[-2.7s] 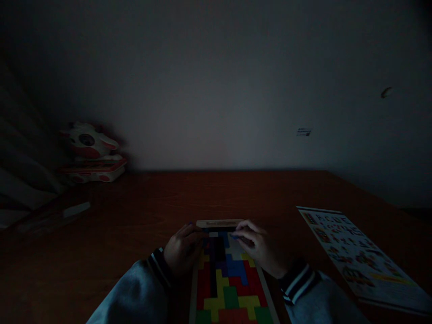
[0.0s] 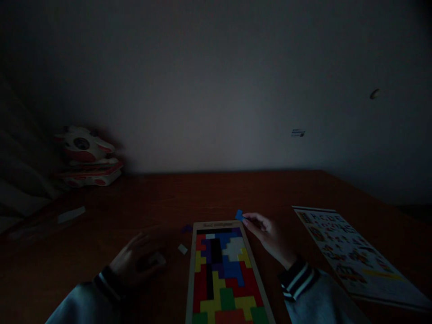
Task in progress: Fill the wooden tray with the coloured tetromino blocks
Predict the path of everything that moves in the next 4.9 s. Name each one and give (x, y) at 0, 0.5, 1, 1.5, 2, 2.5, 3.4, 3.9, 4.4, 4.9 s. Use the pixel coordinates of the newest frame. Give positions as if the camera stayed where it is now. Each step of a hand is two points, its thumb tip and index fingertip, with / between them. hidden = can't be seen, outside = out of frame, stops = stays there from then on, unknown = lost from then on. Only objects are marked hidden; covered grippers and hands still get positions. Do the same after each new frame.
blue tetromino block: (239, 215) (239, 215) (238, 215) (237, 216) (237, 217) (236, 223) (230, 247) (232, 251) stops
purple block: (188, 229) (188, 228) (197, 231) hidden hidden hidden hidden hidden hidden hidden
left hand: (164, 261)/(169, 244) (189, 231)/(192, 227) (199, 233)/(199, 230) (232, 250)/(232, 250) (227, 264)/(236, 260) (226, 262)/(233, 261) (225, 262)/(231, 262) (201, 247)/(209, 243) (154, 265)/(162, 250) (157, 259)/(161, 253)
right hand: (245, 221)/(242, 217) (246, 219)/(243, 217) (245, 219)/(242, 217) (245, 220)/(242, 218) (246, 220)/(241, 218) (244, 223)/(242, 219) (239, 266)/(227, 253) (245, 232)/(237, 226) (197, 259)/(186, 257) (182, 254)/(173, 253)

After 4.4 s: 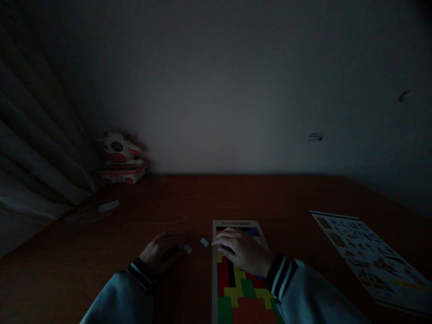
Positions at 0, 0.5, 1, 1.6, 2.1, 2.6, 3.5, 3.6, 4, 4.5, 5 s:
small white block: (205, 242) (201, 240) (234, 222) (260, 231) (258, 233) (256, 235) (271, 233) (273, 233) (273, 233) (270, 235) (267, 237)
left hand: (182, 252)/(187, 240) (184, 247)/(186, 243) (191, 252)/(194, 250) (211, 234)/(213, 230) (210, 233)/(212, 230) (212, 233)/(214, 230) (262, 243)/(262, 236) (261, 245)/(262, 241) (254, 241)/(257, 240) (266, 261)/(267, 255) (263, 263)/(267, 254)
right hand: (221, 250)/(211, 246) (206, 245)/(197, 243) (232, 224)/(230, 218) (260, 231)/(257, 230) (259, 230)/(256, 231) (254, 236)/(255, 231) (263, 227)/(257, 226) (265, 226)/(261, 225) (260, 234)/(259, 234) (262, 229)/(262, 230) (263, 232)/(260, 234)

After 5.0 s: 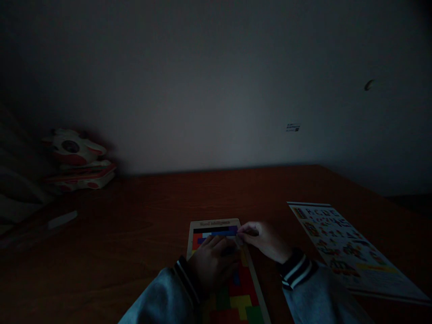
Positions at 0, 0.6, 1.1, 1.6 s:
left hand: (238, 267)/(242, 257) (238, 264)/(241, 256) (234, 256)/(238, 251) (184, 252)/(190, 244)
right hand: (239, 233)/(237, 234) (238, 236)/(238, 234) (237, 232)/(239, 233) (251, 247)/(246, 242)

